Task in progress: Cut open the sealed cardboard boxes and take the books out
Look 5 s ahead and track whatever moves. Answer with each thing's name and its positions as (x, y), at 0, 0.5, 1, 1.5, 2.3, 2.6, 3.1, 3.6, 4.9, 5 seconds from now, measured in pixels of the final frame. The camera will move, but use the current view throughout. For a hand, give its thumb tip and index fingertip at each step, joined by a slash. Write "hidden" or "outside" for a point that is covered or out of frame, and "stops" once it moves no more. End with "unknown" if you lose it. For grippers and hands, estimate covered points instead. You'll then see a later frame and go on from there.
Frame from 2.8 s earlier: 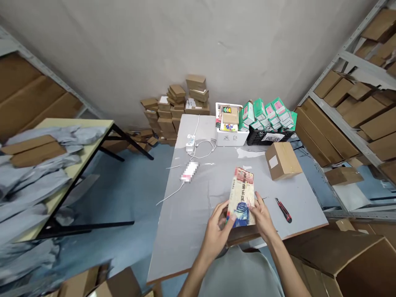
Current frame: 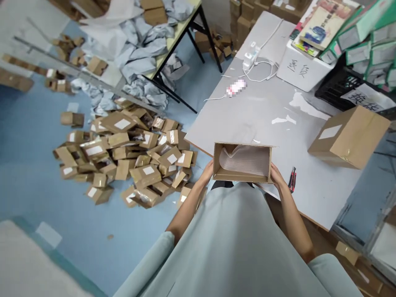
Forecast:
open empty cardboard box: (243, 162) (195, 177) (124, 212) (119, 219) hidden hidden hidden hidden hidden hidden
left hand: (220, 159)/(221, 162) (177, 184)/(183, 182) (107, 237)/(110, 233) (143, 209)/(146, 207) (242, 165)/(243, 162) (283, 183)/(279, 178) (291, 210)/(286, 204) (263, 264)/(258, 256) outside outside
right hand: (265, 165)/(261, 161) (224, 165)/(224, 162) (148, 191)/(152, 188) (162, 186)/(166, 185) (276, 188)/(276, 184) (304, 187)/(301, 183) (302, 227)/(298, 223) (255, 266)/(254, 256) outside outside

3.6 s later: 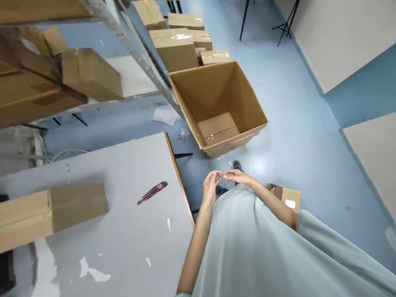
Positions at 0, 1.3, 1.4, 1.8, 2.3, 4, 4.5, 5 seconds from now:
sealed cardboard box with yellowish tape patch: (215, 57) (215, 57) (215, 57) (215, 57) (215, 57) (205, 59) (233, 17) (260, 46)
left hand: (216, 170)/(218, 173) (316, 70)/(314, 70) (316, 63)/(315, 65) (310, 38)/(306, 42) (279, 24)/(274, 31) (221, 53)/(220, 58) (242, 16)/(235, 24) (303, 30)/(297, 45)
right hand: (221, 177)/(222, 175) (310, 72)/(302, 76) (309, 67)/(302, 71) (301, 49)/(293, 52) (275, 39)/(268, 39) unknown

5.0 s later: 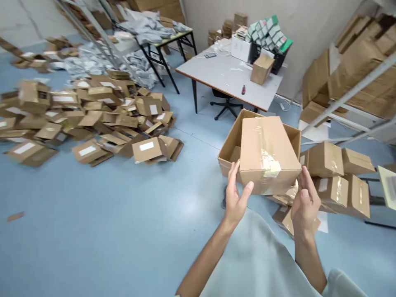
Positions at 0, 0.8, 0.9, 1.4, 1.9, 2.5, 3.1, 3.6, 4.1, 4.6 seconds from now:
sealed cardboard box with yellowish tape patch: (268, 154) (181, 88) (184, 84) (195, 72) (212, 60) (212, 72) stops
left hand: (251, 181)/(240, 160) (154, 72)/(152, 73) (155, 63)/(155, 65) (174, 42)/(177, 45) (194, 41)/(194, 43) (196, 56)/(201, 57) (189, 90)/(195, 95) (175, 149)/(180, 158) (210, 230)/(222, 250) (302, 239)/(316, 237)
right hand: (300, 186)/(305, 167) (182, 78)/(189, 75) (180, 68)/(188, 68) (189, 49)/(198, 55) (206, 39)/(213, 48) (197, 45)/(204, 57) (186, 77)/(195, 90) (176, 140)/(184, 156) (217, 226)/(221, 242) (310, 236)/(314, 232)

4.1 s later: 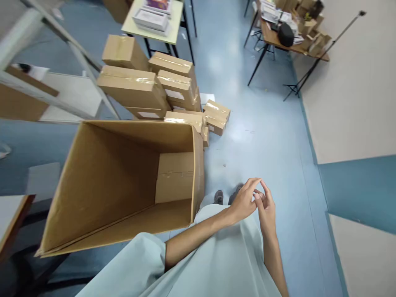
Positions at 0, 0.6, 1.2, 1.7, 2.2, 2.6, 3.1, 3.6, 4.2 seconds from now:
sealed cardboard box with clear tape: (184, 120) (184, 120) (184, 120) (176, 125) (173, 119) (169, 94) (132, 154) outside outside
left hand: (259, 196)/(265, 180) (232, 119)/(226, 108) unknown
right hand: (256, 193)/(259, 181) (229, 114)/(224, 109) (188, 108)/(187, 110) (191, 117)/(191, 117) (183, 105)/(183, 106) (160, 70)/(155, 66) (138, 124)/(96, 108) outside unknown

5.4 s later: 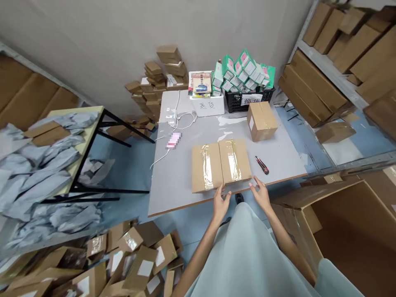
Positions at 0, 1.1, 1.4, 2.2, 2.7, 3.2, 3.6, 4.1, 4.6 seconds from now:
sealed cardboard box with white and yellow label: (387, 190) (387, 190) (387, 190) (387, 190) (381, 190) (382, 193) outside outside (334, 294)
left hand: (231, 189)/(225, 182) outside outside outside outside unknown
right hand: (250, 183)/(251, 177) outside outside outside outside outside outside outside outside

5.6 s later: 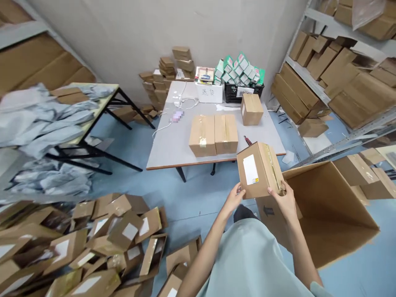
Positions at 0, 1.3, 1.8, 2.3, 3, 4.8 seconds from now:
sealed cardboard box with yellowish tape patch: (202, 134) (195, 110) (197, 104) stops
sealed cardboard box with clear tape: (226, 134) (215, 109) (216, 103) stops
sealed cardboard box with white and yellow label: (260, 170) (231, 104) (233, 101) (234, 103) (234, 104) (213, 136)
left hand: (245, 190)/(244, 183) (191, 120)/(184, 118) (193, 113)/(185, 113) (216, 128)/(211, 125) (211, 143)/(208, 142) (197, 152)/(194, 149)
right hand: (269, 188)/(280, 180) (228, 119)/(238, 117) (229, 115)/(238, 113) (225, 114)/(238, 114) (226, 115)/(240, 115) (228, 150)/(232, 144)

